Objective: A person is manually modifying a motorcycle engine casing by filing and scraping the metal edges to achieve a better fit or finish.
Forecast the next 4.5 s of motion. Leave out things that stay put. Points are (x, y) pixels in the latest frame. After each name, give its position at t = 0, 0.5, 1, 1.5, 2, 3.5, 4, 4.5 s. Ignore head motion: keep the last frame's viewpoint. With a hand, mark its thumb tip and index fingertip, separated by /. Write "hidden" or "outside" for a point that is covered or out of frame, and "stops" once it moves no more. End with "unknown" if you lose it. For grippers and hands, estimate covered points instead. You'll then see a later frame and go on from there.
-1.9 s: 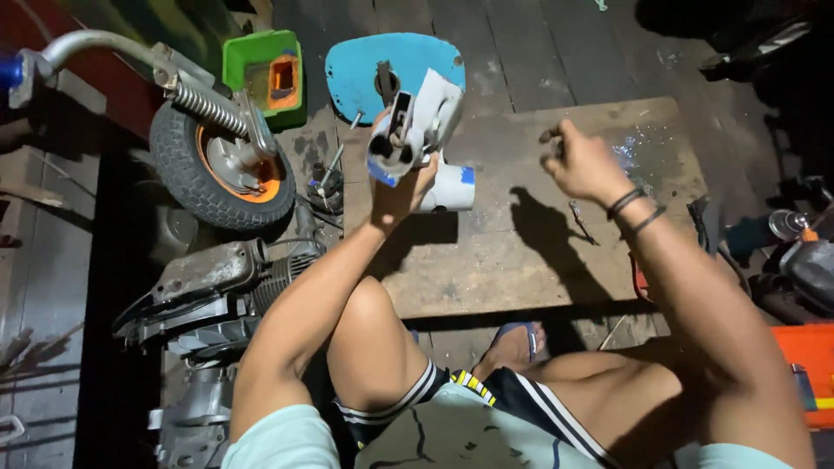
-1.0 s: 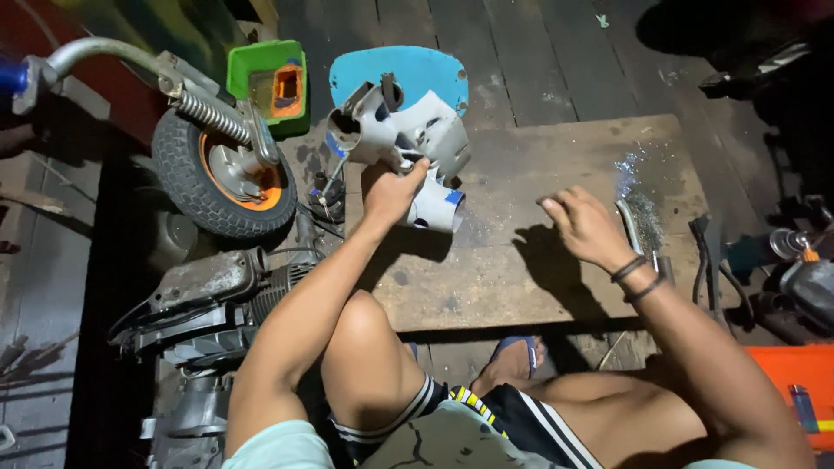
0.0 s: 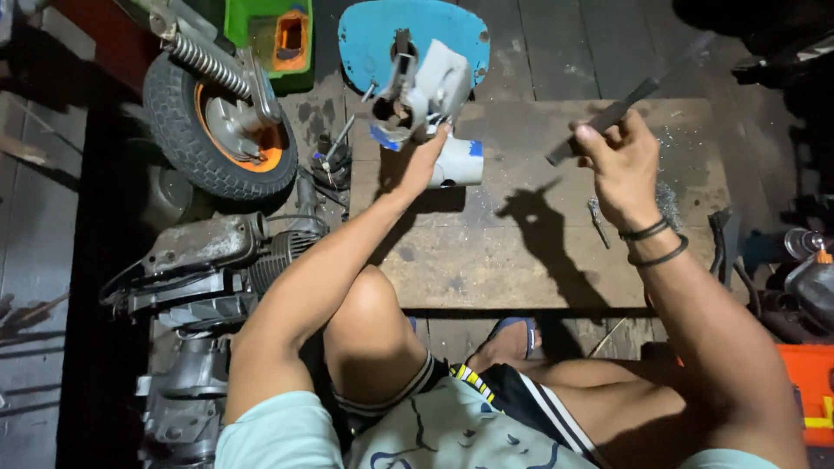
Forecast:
white metal motorcycle casing with blue patches: (426, 111) (454, 135) (458, 141) stops
flat dark metal file: (610, 117) (560, 152) (555, 143) (543, 141) (543, 139) (555, 144) (548, 143) (561, 149)
left hand: (448, 130)/(451, 132) (468, 134)/(424, 87) (467, 139)/(446, 115) (466, 146)/(442, 117) (465, 140)/(446, 116) (465, 149)/(444, 119) stops
right hand: (580, 130)/(596, 116) (526, 153)/(535, 159) (533, 142)/(534, 149) (527, 144)/(529, 149) (524, 145)/(528, 151) (529, 145)/(535, 147) (525, 150)/(532, 150) (538, 150)/(542, 157)

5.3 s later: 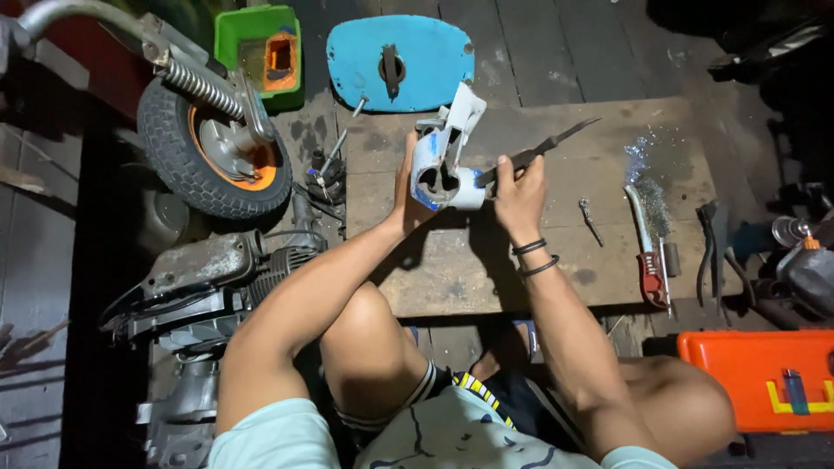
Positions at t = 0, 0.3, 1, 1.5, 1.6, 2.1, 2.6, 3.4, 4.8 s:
white metal motorcycle casing with blue patches: (447, 156) (448, 157) (435, 149) (434, 144) (431, 144) (430, 141) (438, 149) (463, 169) (473, 224)
flat dark metal file: (536, 152) (524, 154) (523, 151) (567, 116) (569, 123) (507, 173) (504, 181) (506, 192) (502, 180)
left hand: (453, 158)/(425, 122) (452, 160)/(426, 127) (458, 158)/(427, 128) (451, 151)/(424, 125) (454, 150)/(425, 124) (466, 152)/(427, 119) (468, 164)/(427, 130) (466, 195)/(443, 150) (463, 224)/(476, 165)
right hand: (507, 161)/(515, 164) (499, 163)/(504, 170) (494, 161)/(502, 171) (542, 135)/(552, 131) (552, 143)/(558, 142) (483, 160)/(491, 162) (473, 172)/(485, 168) (480, 189)/(487, 182) (479, 184)/(490, 172)

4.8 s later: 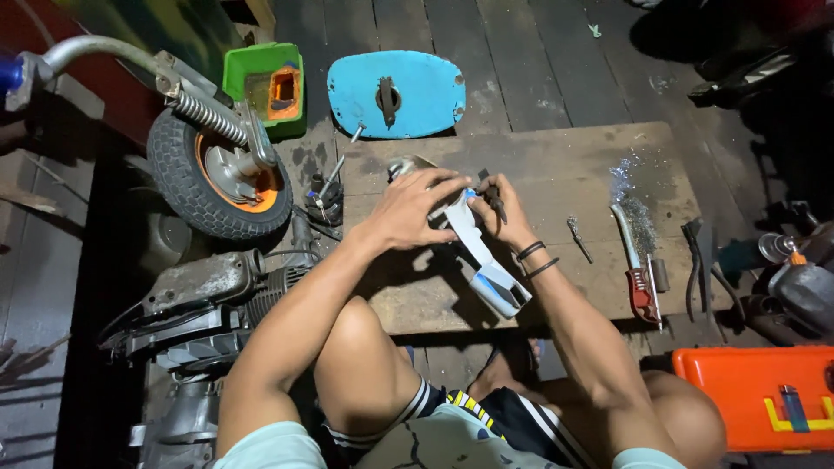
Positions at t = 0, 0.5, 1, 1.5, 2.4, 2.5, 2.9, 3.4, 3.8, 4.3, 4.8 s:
white metal motorcycle casing with blue patches: (465, 238) (466, 255) (464, 262) (448, 255) (440, 266) stops
flat dark metal file: (493, 197) (479, 190) (474, 198) (491, 200) (465, 223) stops
left hand: (454, 237)/(465, 182) (448, 270)/(460, 229) (449, 278)/(473, 249) (479, 287)/(497, 266) (481, 314)/(501, 297) (479, 316)/(500, 297) (477, 321)/(500, 295) (476, 324)/(501, 295) (476, 322)/(500, 294) (472, 325)/(501, 293) (473, 329)/(501, 295)
right hand: (470, 201)/(481, 189) (461, 199)/(468, 185) (462, 208)/(470, 195) (469, 216)/(479, 192) (451, 254)/(456, 213) (455, 256)/(458, 215) (455, 253)/(459, 213) stops

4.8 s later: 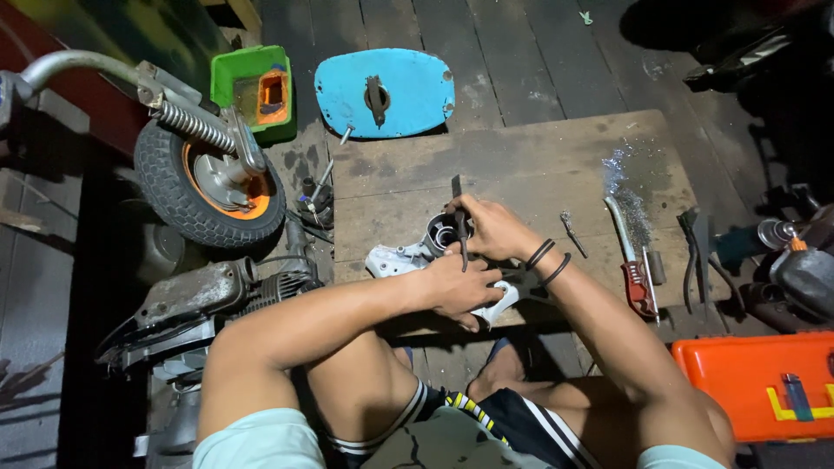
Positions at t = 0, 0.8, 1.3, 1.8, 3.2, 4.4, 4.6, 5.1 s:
white metal motorcycle casing with blue patches: (437, 263) (446, 262) (468, 284) (471, 284) stops
flat dark metal file: (460, 221) (472, 213) (507, 184) (543, 210) (533, 242) (531, 253) stops
left hand: (470, 329)/(498, 293) (484, 309)/(486, 281) (459, 258)/(469, 230) (466, 253)/(465, 226) (471, 256)/(466, 230) stops
right hand: (447, 251)/(455, 208) (460, 239)/(463, 203) (523, 172)/(507, 166) (539, 215)/(529, 181) (515, 250)/(512, 228) (513, 268)/(510, 242) stops

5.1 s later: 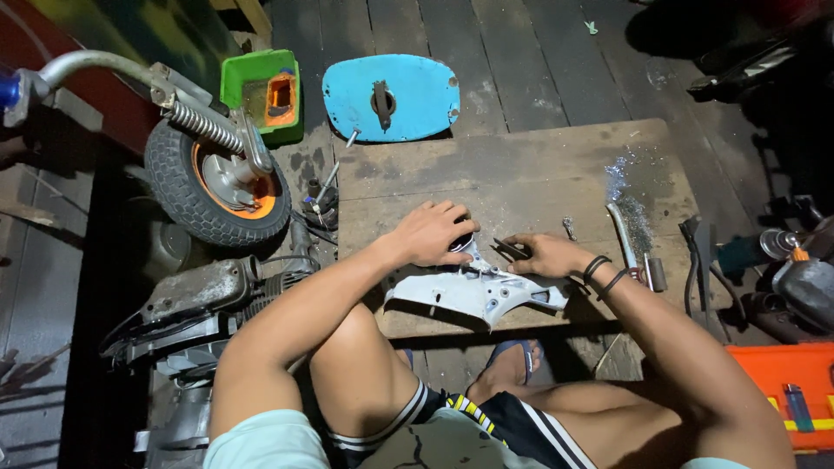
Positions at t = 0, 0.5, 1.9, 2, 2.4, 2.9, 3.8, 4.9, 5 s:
white metal motorcycle casing with blue patches: (472, 287) (471, 287) (471, 283) (471, 283) (444, 241) (431, 214) (428, 220) stops
flat dark metal file: (528, 258) (527, 258) (529, 254) (529, 253) (539, 206) (539, 209) (537, 223) (535, 221) (539, 214)
left hand: (469, 260)/(465, 231) (469, 262)/(466, 232) (455, 264)/(461, 215) (456, 264)/(460, 217) (446, 225)/(448, 176) (431, 200)/(426, 155) (415, 211)/(408, 162) (424, 201)/(417, 185) (426, 200)/(419, 186)
right hand: (511, 271)/(508, 245) (511, 272)/(508, 246) (512, 269)/(510, 242) (514, 267)/(511, 241) (523, 209)/(525, 188) (522, 214)/(522, 195) (522, 227)/(527, 206) (525, 225)/(528, 207) (526, 214)/(528, 198)

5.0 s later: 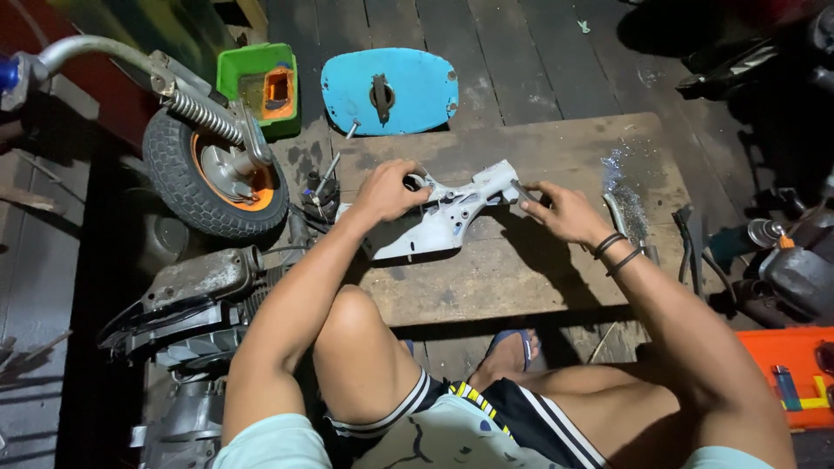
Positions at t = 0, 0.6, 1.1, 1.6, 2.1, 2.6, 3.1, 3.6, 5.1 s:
flat dark metal file: (540, 206) (537, 173) (512, 166) (521, 168) (548, 170) (544, 172) (552, 163) (558, 156) (526, 166)
left hand: (429, 192)/(421, 178) (444, 190)/(426, 173) (449, 188)/(430, 174) (437, 183)/(419, 173) (432, 166)/(421, 172) (439, 180)/(423, 177) stops
right hand: (527, 206)/(529, 191) (513, 174)/(516, 160) (485, 169)/(486, 160) (487, 168)/(495, 165) (523, 176)/(536, 165) (517, 174)/(524, 176) (523, 167)/(528, 157) (534, 158)/(536, 153) (502, 158)/(497, 163)

